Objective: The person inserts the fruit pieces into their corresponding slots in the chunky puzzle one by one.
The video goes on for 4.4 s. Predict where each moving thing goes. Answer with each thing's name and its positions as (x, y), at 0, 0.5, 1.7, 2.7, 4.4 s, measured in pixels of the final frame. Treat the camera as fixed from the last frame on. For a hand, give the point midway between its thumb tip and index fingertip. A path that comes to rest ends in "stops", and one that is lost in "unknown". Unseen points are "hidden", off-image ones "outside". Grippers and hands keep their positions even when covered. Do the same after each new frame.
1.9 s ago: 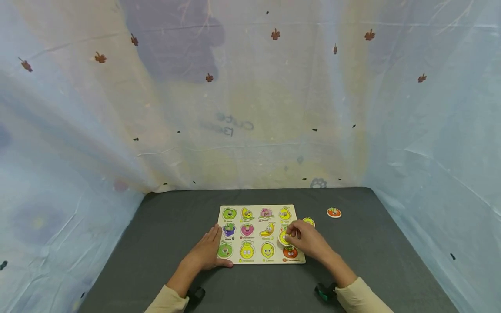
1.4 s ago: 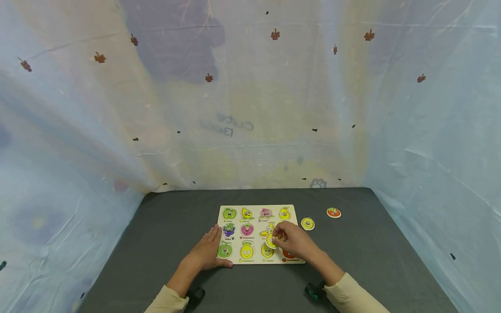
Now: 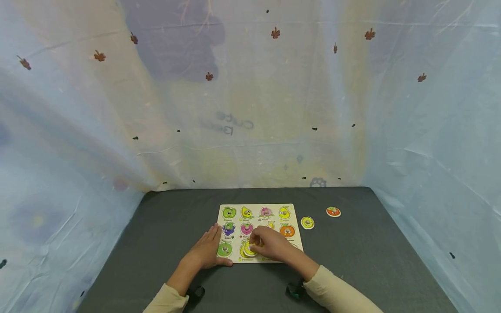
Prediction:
right hand: (248, 248) (245, 248) (248, 251) (259, 248) (295, 231)

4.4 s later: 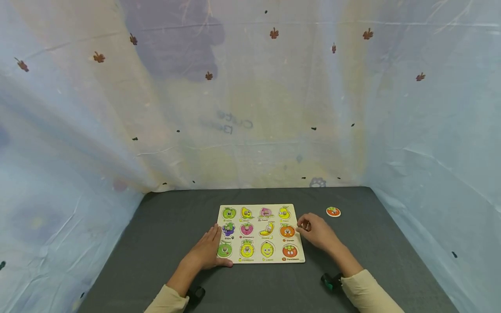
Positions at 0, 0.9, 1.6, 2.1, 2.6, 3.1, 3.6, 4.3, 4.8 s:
yellow lemon puzzle piece: (307, 223) (307, 223) (308, 223) (307, 223) (304, 221) (299, 223) (293, 227) (285, 233) (276, 240)
right hand: (295, 231) (306, 224) (306, 224) (305, 224) (302, 223) (296, 224) (290, 229) (282, 235) (274, 242)

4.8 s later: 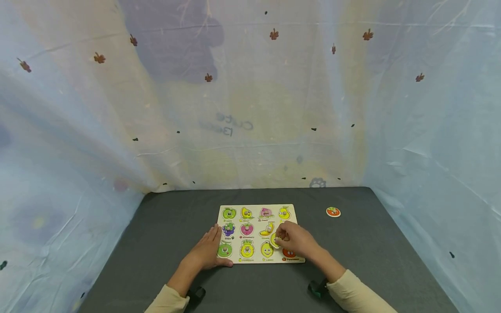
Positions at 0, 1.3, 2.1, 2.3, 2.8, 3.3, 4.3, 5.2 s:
yellow lemon puzzle piece: (276, 240) (267, 249) stops
right hand: (274, 242) (264, 250) (265, 251) (265, 251) (272, 247) (281, 241) (298, 227) (314, 218)

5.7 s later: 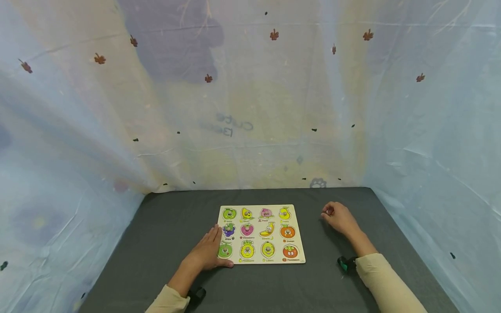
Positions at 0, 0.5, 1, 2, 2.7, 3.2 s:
red-orange persimmon puzzle piece: (333, 213) (333, 213) (333, 212) (331, 214) (324, 215) (318, 216)
right hand: (321, 216) (328, 213) (333, 214) (330, 215) (323, 217) (318, 218)

